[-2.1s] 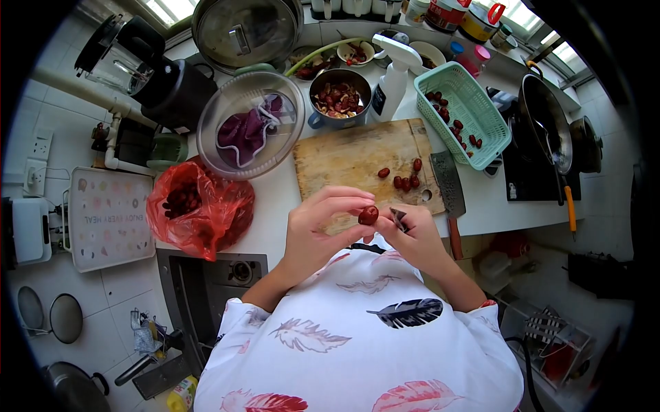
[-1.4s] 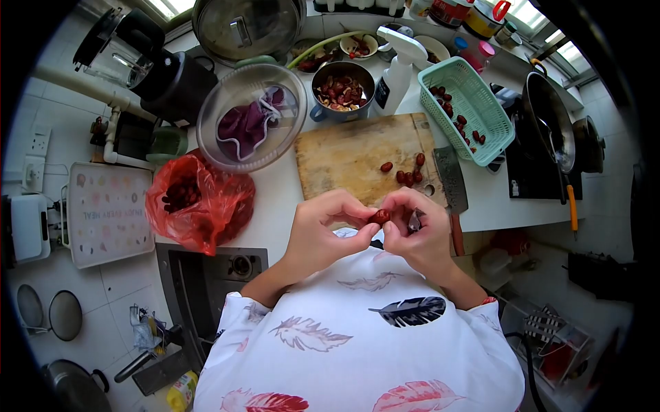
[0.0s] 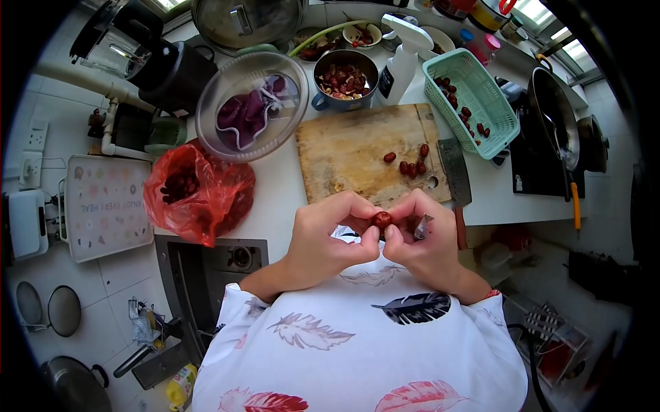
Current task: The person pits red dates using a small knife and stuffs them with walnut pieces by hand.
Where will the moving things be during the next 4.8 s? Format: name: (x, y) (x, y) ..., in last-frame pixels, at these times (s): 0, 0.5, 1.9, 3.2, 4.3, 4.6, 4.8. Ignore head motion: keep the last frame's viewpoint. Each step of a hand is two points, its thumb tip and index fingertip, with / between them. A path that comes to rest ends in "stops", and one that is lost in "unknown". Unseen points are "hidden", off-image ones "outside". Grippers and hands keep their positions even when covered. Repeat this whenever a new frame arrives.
small metal knife with scoop end: (422, 229) (428, 229) (389, 236) (381, 219) (386, 212) (404, 208) (405, 181)
red date: (383, 219) (386, 219) (377, 210) hidden (369, 215) (385, 215) (382, 183)
left hand: (369, 233)/(372, 214) (371, 233)/(375, 213) (368, 217)/(382, 198) (369, 231)/(368, 218) (369, 219)/(362, 228) (355, 195)/(355, 224) (357, 138)/(356, 150)
right hand: (384, 232)/(392, 220) (386, 232)/(393, 216) (381, 239)/(385, 212) (379, 229)/(384, 218) (383, 219)/(378, 220) (384, 219)/(374, 222) (388, 189)/(382, 197)

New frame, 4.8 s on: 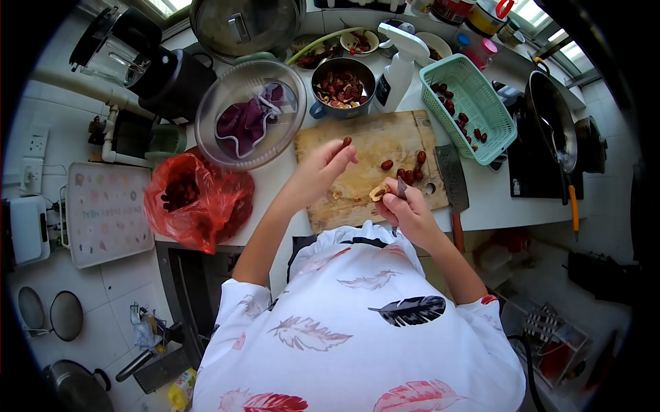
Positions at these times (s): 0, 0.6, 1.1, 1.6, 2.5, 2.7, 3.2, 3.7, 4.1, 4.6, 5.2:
small metal knife with scoop end: (401, 191) (406, 188) (397, 216) (407, 220) (393, 221) (390, 223) (390, 214) (365, 247) (363, 246) (367, 237) (375, 227)
red date: (378, 193) (385, 189) (381, 206) (379, 222) (381, 213) (377, 216) (383, 224) (369, 225) (367, 230) (369, 232) (372, 235)
left hand: (353, 149)/(353, 159) (382, 202)/(389, 179) (373, 205)/(371, 207) (370, 219)/(375, 228) (373, 234)/(371, 228) (374, 237)/(373, 230) (376, 236)/(371, 228) (371, 249)/(366, 237) (365, 252)/(370, 240) (367, 249)/(372, 238) (364, 244)/(360, 238)
right hand: (384, 198)/(378, 206) (390, 198)/(379, 200) (389, 218)/(389, 214) (387, 229)/(381, 234) (383, 237)/(392, 229) (387, 240)/(391, 231) (389, 235)/(380, 236) (370, 257)/(381, 235) (367, 261)/(377, 237) (375, 249)/(381, 237) (378, 241)/(369, 239)

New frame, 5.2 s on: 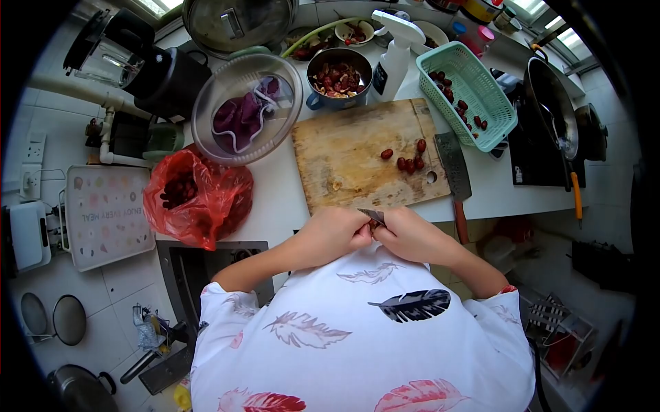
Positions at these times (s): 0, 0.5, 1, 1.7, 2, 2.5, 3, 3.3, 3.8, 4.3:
small metal knife with scoop end: (376, 216) (379, 207) (379, 212) (369, 219) (377, 211) (381, 202) (374, 201) (397, 180) (390, 189) (450, 367)
red date: (373, 225) (373, 217) (369, 204) (366, 208) (365, 209) (358, 201) (363, 207) (376, 188) hidden hidden
left hand: (365, 234)/(362, 229) (367, 228)/(364, 225) (368, 218)/(363, 210) (361, 220)/(353, 210) (358, 219)/(351, 213) (358, 214)/(351, 208) (361, 213)/(361, 210) (358, 189)/(357, 193) (342, 86)/(328, 87) (392, 173)/(395, 155)
right hand: (379, 230)/(370, 229) (377, 224)/(374, 227) (381, 221)/(381, 214) (372, 225)/(374, 211) (364, 224)/(365, 216) (367, 206)/(369, 218) (368, 211)/(365, 214) (374, 185)/(381, 198) (377, 201)/(387, 188) (413, 339)/(424, 330)

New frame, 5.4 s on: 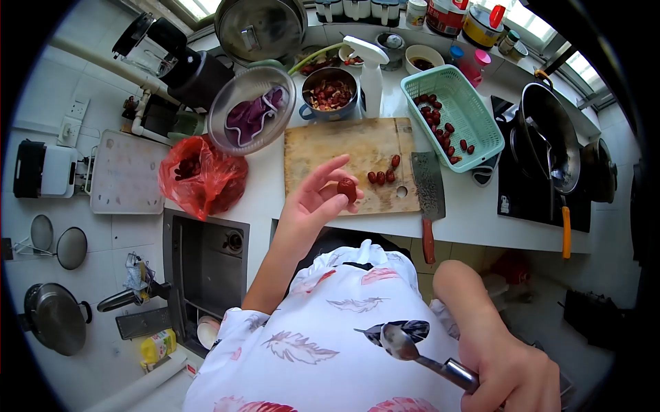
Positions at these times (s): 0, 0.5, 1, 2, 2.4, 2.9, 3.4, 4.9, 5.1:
small metal knife with scoop end: (454, 372) (375, 295) (372, 190) (361, 198) (366, 198) (367, 202) (369, 201) (386, 174) (386, 179)
red date: (346, 191) (325, 182) (333, 172) (347, 200) (358, 201) (359, 194) (359, 200) (358, 169) (354, 169)
left hand: (340, 197)/(349, 166) (323, 190)/(334, 159) (326, 183)/(333, 151) (349, 214)/(345, 207) (356, 214)/(351, 214) (357, 209)/(350, 204) (357, 211)/(351, 210) (358, 180)/(358, 160) (356, 185)/(361, 169)
right hand: outside (408, 383)/(417, 380) (339, 192)/(349, 183) (355, 212)/(350, 203) (363, 209)/(360, 206) (359, 212)/(359, 206) (360, 208)/(361, 208) (368, 179)/(367, 193) (364, 176)/(368, 190)

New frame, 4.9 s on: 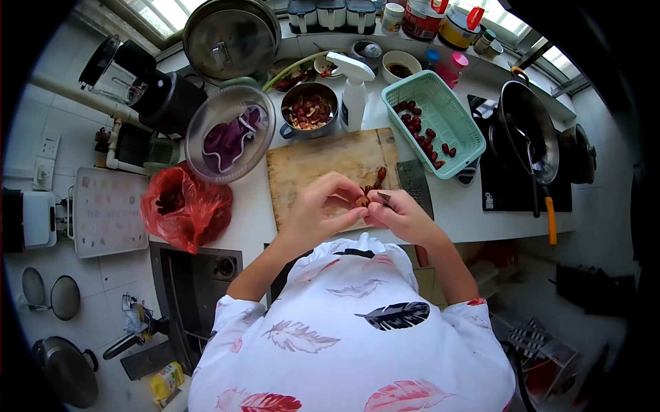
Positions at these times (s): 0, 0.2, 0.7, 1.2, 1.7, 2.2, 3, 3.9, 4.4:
small metal knife with scoop end: (386, 200) (390, 209) (376, 239) (385, 237) (372, 189) (358, 176) (372, 137) (374, 219) (399, 225)
red date: (362, 202) (362, 206) (350, 227) (353, 233) (343, 199) (339, 181) (360, 141) (344, 226) (353, 243)
left hand: (362, 211)/(360, 191) (363, 219)/(365, 202) (350, 246)/(347, 215) (352, 250)/(344, 214) (343, 209)/(342, 190) (300, 113)/(297, 110) (322, 126)/(321, 120) (333, 223)/(332, 215) (340, 237)/(342, 229)
right hand: (369, 207)/(369, 220) (369, 208)/(373, 220) (385, 242)/(391, 245) (389, 247)/(394, 247) (350, 203)/(351, 197) (343, 181)/(345, 182) (361, 146)/(352, 137) (349, 225)/(354, 217) (366, 233)/(356, 237)

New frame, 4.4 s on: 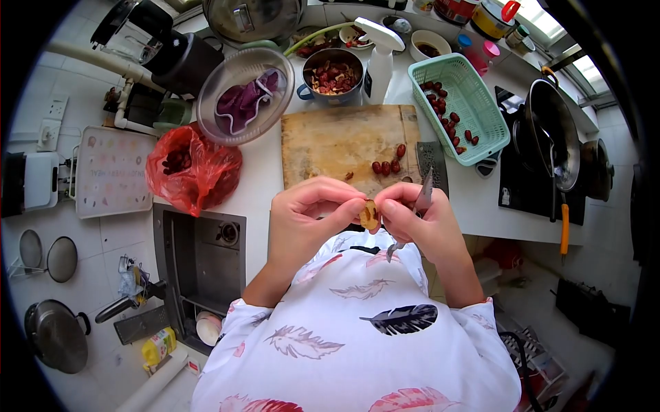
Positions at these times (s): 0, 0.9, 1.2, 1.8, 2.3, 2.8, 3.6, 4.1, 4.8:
small metal knife with scoop end: (422, 202) (416, 193) (403, 180) (382, 217) (381, 214) (389, 208) (384, 208) (381, 206) (379, 211)
red date: (369, 215) (383, 196) (356, 197) (355, 204) (359, 203) (361, 189) (372, 196) (373, 198) (370, 203)
left hand: (355, 207)/(359, 198) (364, 188)/(378, 169) (357, 219)/(358, 188) (355, 220)/(352, 184) (358, 216)/(359, 188) (353, 193)/(355, 160) (359, 203)/(364, 189) (361, 196)/(365, 192) (353, 192)/(363, 197)
right hand: (385, 206)/(374, 209) (393, 198)/(402, 187) (396, 197)/(404, 191) (387, 226)/(394, 224) (388, 228)/(405, 230) (396, 220)/(409, 226) (387, 218)/(400, 223) (390, 214)/(403, 220) (385, 205)/(386, 236)

